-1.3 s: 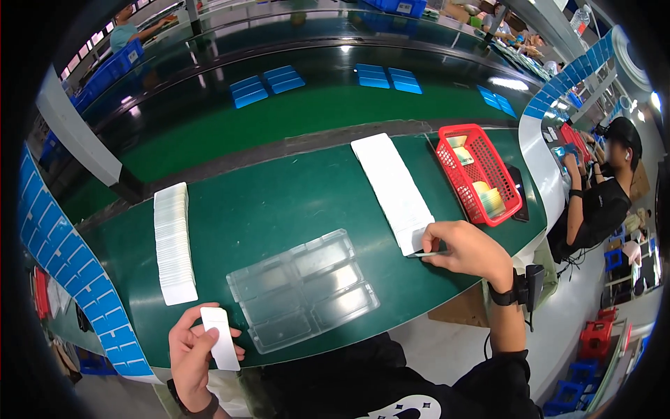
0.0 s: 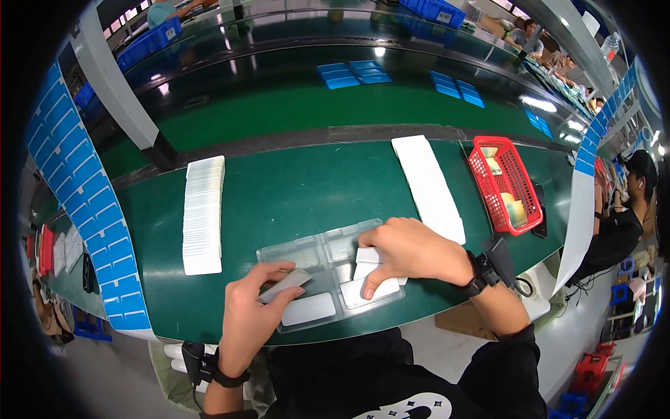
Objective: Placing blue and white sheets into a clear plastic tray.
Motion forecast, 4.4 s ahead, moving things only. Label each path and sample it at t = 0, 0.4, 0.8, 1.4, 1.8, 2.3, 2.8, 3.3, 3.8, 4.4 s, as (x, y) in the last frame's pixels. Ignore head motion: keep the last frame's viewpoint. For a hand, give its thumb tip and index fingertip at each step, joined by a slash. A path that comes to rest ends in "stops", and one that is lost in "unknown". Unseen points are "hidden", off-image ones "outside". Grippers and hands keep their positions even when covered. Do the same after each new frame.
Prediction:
white rectangular sheet: (285, 285) (296, 286) (304, 280) stops
white rectangular sheet: (368, 255) (369, 247) (353, 249) (338, 246) (351, 243) stops
left hand: (299, 293)/(289, 271) (300, 288)/(294, 277) (303, 283)/(305, 271) (293, 259)/(289, 234) (319, 301)/(309, 269) (314, 307)/(309, 275) (326, 327)/(326, 298) outside outside outside/(448, 394)
right hand: (366, 298)/(371, 252) (365, 294)/(372, 246) (350, 292)/(361, 246) (318, 253)/(341, 222) (349, 251)/(355, 220) (351, 251)/(355, 227) (360, 272)/(355, 223) (374, 301)/(378, 233) (371, 303)/(368, 226) (372, 300)/(366, 227)

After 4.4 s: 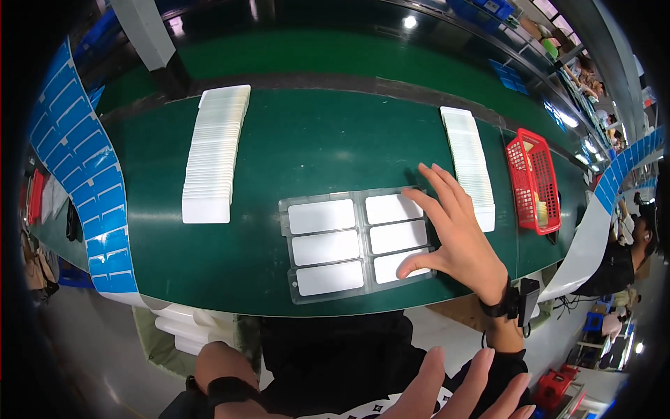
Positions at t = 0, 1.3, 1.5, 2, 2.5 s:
left hand: outside/(520, 392) (470, 398)/(521, 363) (479, 389)/(520, 356) (316, 319)/(326, 304) (288, 308)/(293, 294)
right hand: (400, 276)/(409, 195) (398, 277)/(406, 203) (399, 276)/(406, 203) (403, 278)/(419, 213) (392, 281)/(393, 246)

